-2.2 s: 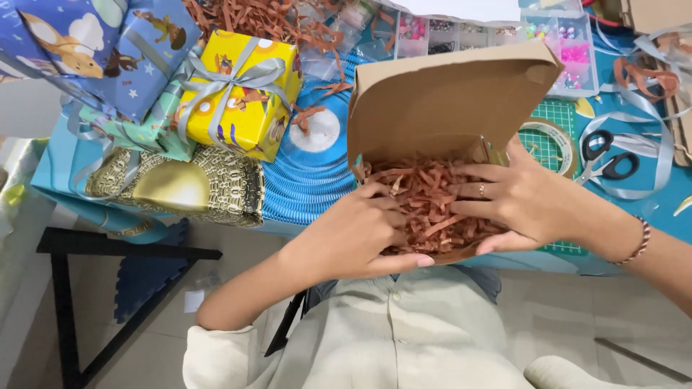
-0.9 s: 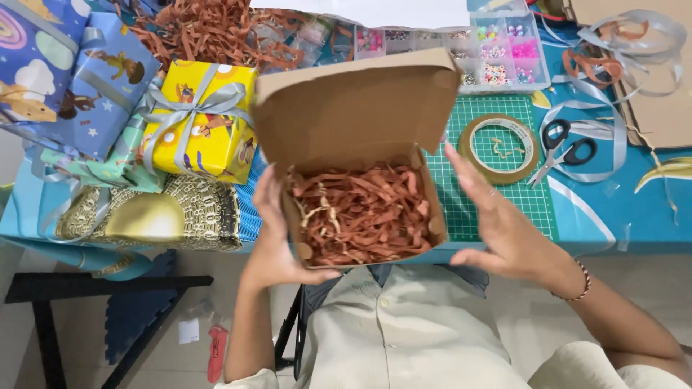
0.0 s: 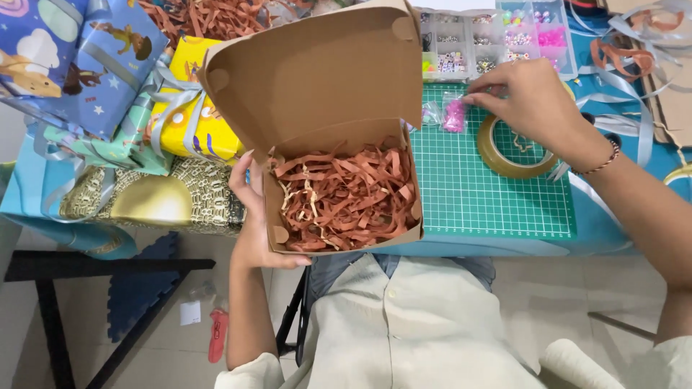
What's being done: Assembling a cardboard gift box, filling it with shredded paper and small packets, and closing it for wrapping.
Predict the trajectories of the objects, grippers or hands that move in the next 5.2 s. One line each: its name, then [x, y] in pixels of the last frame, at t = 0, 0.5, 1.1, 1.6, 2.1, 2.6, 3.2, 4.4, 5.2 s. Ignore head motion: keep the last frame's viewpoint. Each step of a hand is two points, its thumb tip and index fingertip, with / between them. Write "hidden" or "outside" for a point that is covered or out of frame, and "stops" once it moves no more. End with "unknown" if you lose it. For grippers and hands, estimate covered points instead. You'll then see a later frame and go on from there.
brown cardboard box: [330, 140] [338, 142] [343, 141] [345, 140] [342, 140] [345, 139] [340, 128] [316, 129] [329, 129]
bunch of brown shredded paper: [344, 198] [345, 197] [345, 197] [346, 198] [345, 197] [348, 197] [340, 210] [335, 176] [337, 193]
packet of pink beads: [454, 113] [452, 120] [454, 133] [459, 149] [454, 154] [420, 166] [324, 183] [300, 168] [308, 169]
packet of purple and teal beads: [431, 112] [431, 112] hidden hidden hidden hidden hidden [416, 122] [343, 163]
left hand: [310, 259]/[252, 156] [313, 255]/[256, 159] [317, 256]/[260, 160] [320, 256]/[261, 161] [321, 255]/[265, 160] [327, 255]/[272, 163] [331, 255]/[276, 167] [316, 237]/[236, 168] [331, 242]/[254, 163]
right hand: [465, 100]/[469, 92] [465, 111]/[473, 105] [472, 117]/[471, 109] [471, 142]/[463, 136] [473, 145]/[458, 127] [424, 138]/[423, 130] [325, 164]/[331, 150] [436, 125]/[434, 117] [342, 139]/[337, 121]

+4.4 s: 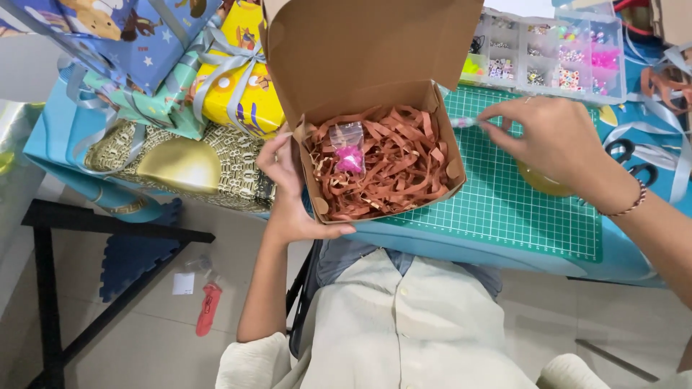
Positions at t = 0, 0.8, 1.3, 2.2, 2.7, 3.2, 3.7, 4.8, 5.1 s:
brown cardboard box: [373, 113] [384, 115] [327, 110] [359, 109] [356, 118] [378, 120] [391, 116] [452, 132] [465, 131]
bunch of brown shredded paper: [384, 164] [381, 180] [366, 157] [381, 160] [374, 163] [373, 168] [376, 166] [460, 183] [456, 185]
packet of pink beads: [348, 151] [354, 153] [337, 140] [344, 145] [336, 148] [344, 154] [357, 153] [426, 163] [426, 163]
packet of purple and teal beads: [465, 122] [390, 153] [372, 135] [381, 149] [378, 149] [383, 157] [393, 157] [458, 179] [458, 179]
packet of yellow and pastel beads: hidden hidden [434, 97] [447, 95] [464, 140] [476, 123] [399, 189] [462, 211] [462, 211]
left hand: [353, 223]/[286, 141] [365, 230]/[305, 139] [340, 212]/[251, 167] [351, 224]/[299, 151] [352, 225]/[275, 167] [364, 227]/[295, 154] [378, 231]/[329, 154] [384, 217]/[368, 113] [389, 128]/[347, 72]
right hand: [482, 129]/[481, 120] [389, 129]/[390, 110] [476, 37]/[470, 58] [451, 89]/[461, 95] [470, 123]/[503, 130] [493, 129]/[513, 118] [423, 168]/[426, 173] [504, 132]/[537, 90] [548, 123]/[577, 85]

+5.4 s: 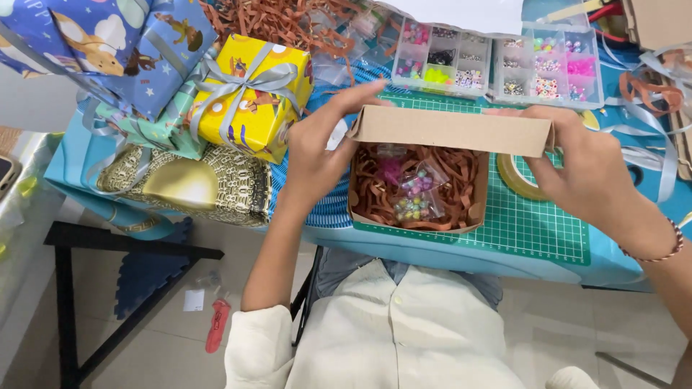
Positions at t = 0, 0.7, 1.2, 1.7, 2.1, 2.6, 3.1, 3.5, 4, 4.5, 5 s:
brown cardboard box: [427, 162] [424, 176] [423, 174] [420, 177] [420, 176] [422, 178] [420, 173] [423, 173] [422, 174] [424, 172] [432, 177]
left hand: [367, 122]/[378, 83] [353, 172]/[380, 165] [376, 220]/[385, 173] [374, 205]/[380, 174] [384, 232]/[391, 182] [337, 223]/[331, 136] [389, 215]/[361, 148] [387, 215]/[360, 156] [429, 218]/[413, 149] [420, 218]/[417, 160] [365, 159]/[363, 110]
right hand: [529, 148]/[528, 114] [512, 166]/[468, 189] [472, 228]/[465, 194] [468, 229]/[458, 199] [474, 234]/[459, 202] [544, 194]/[525, 134] [470, 197]/[457, 152] [444, 226]/[439, 178] [427, 232]/[411, 170] [421, 223]/[410, 172] [514, 174]/[498, 122]

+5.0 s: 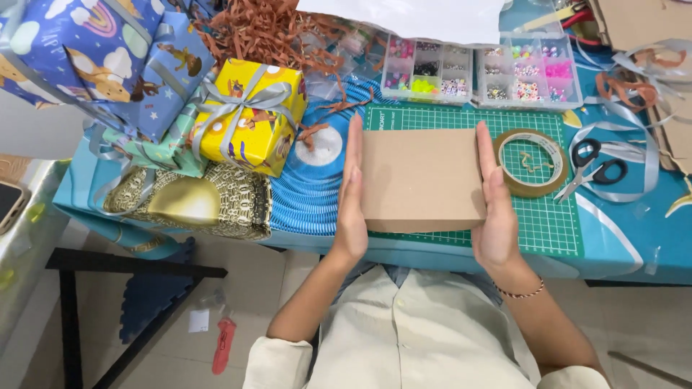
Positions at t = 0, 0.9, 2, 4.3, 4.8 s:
white bear-print wrapping paper sheet: [411, 17] [411, 17] hidden hidden outside
left hand: [356, 165]/[353, 119] [385, 184]/[355, 121] [390, 209]/[348, 154] [391, 219]/[359, 165] [388, 214]/[356, 169]
right hand: [497, 171]/[481, 123] [466, 199]/[485, 109] [431, 218]/[466, 145] unknown

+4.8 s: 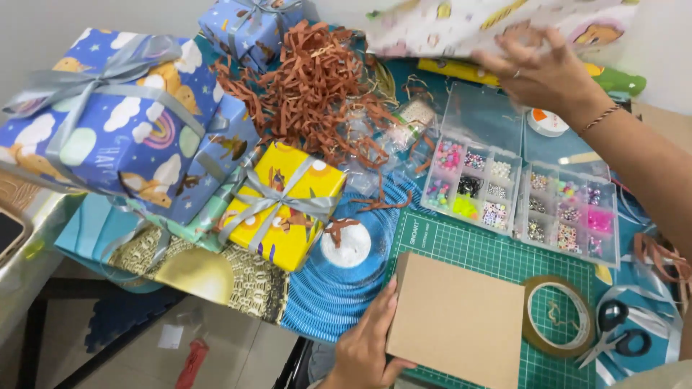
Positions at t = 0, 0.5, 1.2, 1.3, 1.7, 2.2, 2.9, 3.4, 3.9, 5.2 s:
brown cardboard box: [456, 319] [456, 319] [456, 319] [456, 319] [456, 319] [455, 307] [459, 298] [459, 293] stops
white bear-print wrapping paper sheet: [497, 24] outside hidden hidden hidden [524, 115] stops
yellow wrapping paper roll: [481, 73] [481, 73] [521, 50] [522, 49] [528, 44] [560, 71] [597, 255] [539, 264] hidden [413, 34]
left hand: [418, 361]/[391, 297] [398, 348]/[395, 308] [407, 331]/[395, 294] [402, 323]/[395, 293] [400, 321]/[395, 290] [423, 351]/[397, 293] [467, 360]/[469, 286] [450, 345]/[469, 288] [352, 288]/[347, 268] [404, 301]/[405, 276]
right hand: [503, 67]/[476, 57] [482, 79]/[476, 72] [491, 54]/[502, 36] [494, 49]/[504, 26] [496, 28]/[515, 26] [519, 52]/[501, 74] [600, 345]/[539, 359] [482, 345]/[465, 335] unknown

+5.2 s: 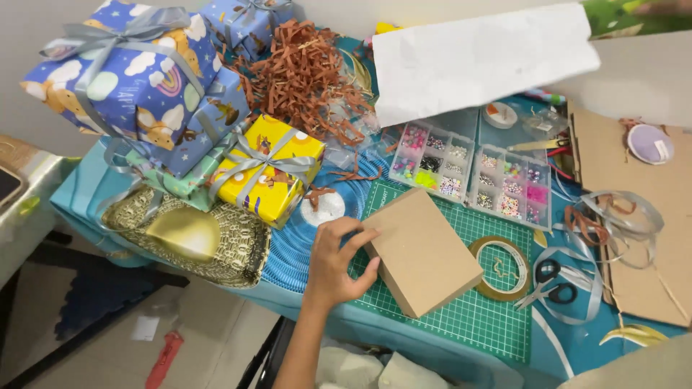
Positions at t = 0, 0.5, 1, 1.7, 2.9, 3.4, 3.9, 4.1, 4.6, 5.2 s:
brown cardboard box: [422, 252] [422, 252] [422, 252] [422, 252] [422, 252] [422, 252] [422, 252] [422, 252] [431, 264] [438, 281]
green patterned wrapping paper: hidden hidden [632, 240] [328, 252] [384, 281] [359, 313] [366, 319] [363, 294] [367, 289] [374, 290]
left hand: [378, 257]/[380, 234] [397, 284]/[408, 258] [413, 292]/[413, 266] [384, 336]/[336, 272] [265, 297]/[298, 231] [236, 295]/[211, 258] outside/[388, 378] outside outside/[349, 308] outside/[355, 317]

